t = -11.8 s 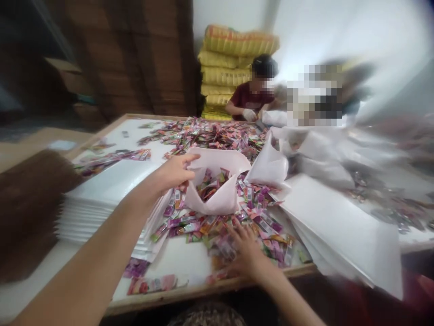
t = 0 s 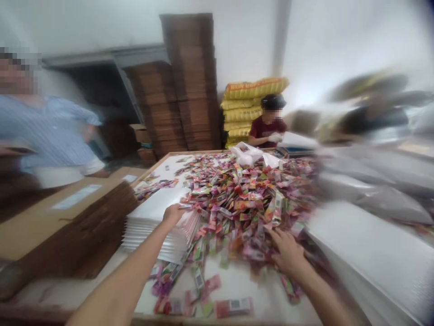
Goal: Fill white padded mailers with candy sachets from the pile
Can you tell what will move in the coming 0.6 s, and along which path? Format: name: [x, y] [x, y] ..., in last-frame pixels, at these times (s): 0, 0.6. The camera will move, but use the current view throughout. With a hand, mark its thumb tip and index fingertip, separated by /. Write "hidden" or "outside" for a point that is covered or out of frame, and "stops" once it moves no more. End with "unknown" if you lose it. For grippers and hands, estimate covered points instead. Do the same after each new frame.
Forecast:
left hand: [190, 208]/[186, 206] [179, 225]/[182, 224]
right hand: [276, 253]/[266, 230] [261, 201]/[251, 178]

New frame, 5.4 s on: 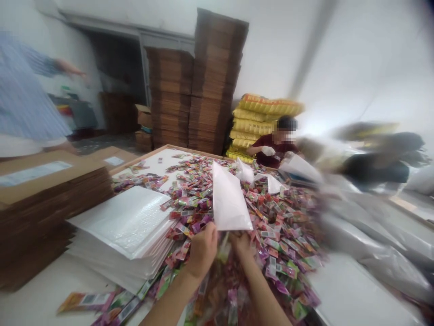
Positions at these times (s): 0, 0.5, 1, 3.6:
white padded mailer: [229, 199] [201, 212] [210, 250] [221, 235]
handful of candy sachets: [227, 246] [228, 253] [223, 218] hidden
left hand: [215, 233]/[217, 238] [226, 255]/[224, 263] [256, 224]/[266, 235] [222, 215]/[218, 187]

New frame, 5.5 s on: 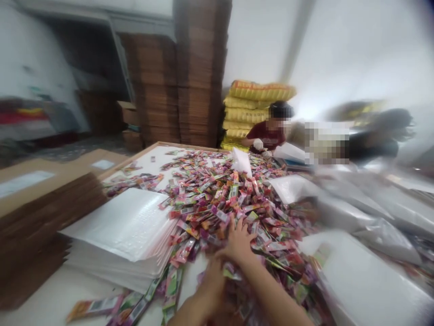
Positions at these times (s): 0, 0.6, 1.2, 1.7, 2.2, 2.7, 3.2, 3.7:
white padded mailer: [122, 222] [115, 221] [184, 243] [189, 224] [206, 204] [216, 203] [240, 192] [236, 192]
handful of candy sachets: hidden hidden hidden [230, 250] [233, 243] [225, 250] [229, 238] [228, 236]
left hand: [232, 307]/[228, 256] [151, 231]/[153, 224] [202, 254]/[209, 249] [214, 230]/[216, 231] [235, 215]/[228, 214] [208, 228]/[212, 228] [212, 220]/[214, 216] [213, 219]/[216, 217]
right hand: [218, 250]/[233, 214] [229, 228]/[235, 211] [264, 216]/[269, 209] [245, 264]/[234, 246] [233, 252]/[229, 250] [238, 250]/[234, 243] [235, 239]/[237, 234] [236, 231]/[238, 231]

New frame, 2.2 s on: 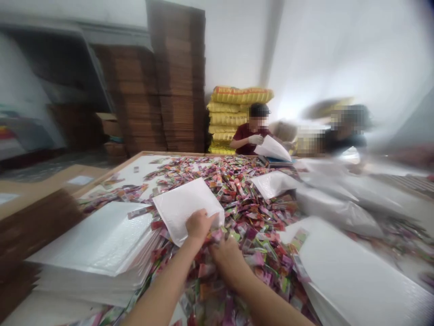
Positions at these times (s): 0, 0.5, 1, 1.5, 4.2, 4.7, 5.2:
white padded mailer: [188, 208] [198, 206] [220, 193] [216, 193] [202, 210] [205, 218] [165, 237]
handful of candy sachets: [217, 243] [210, 251] [213, 238] [213, 237] [219, 254] [218, 257] [200, 237]
left hand: [218, 215]/[212, 216] [191, 231]/[196, 231] [195, 223]/[197, 219] [196, 221]/[199, 219] [208, 244]/[210, 236] [217, 258]/[218, 256] [215, 203]/[239, 214]
right hand: [217, 252]/[214, 250] [222, 249]/[219, 243] [219, 238]/[222, 234] [221, 231]/[223, 231] unknown

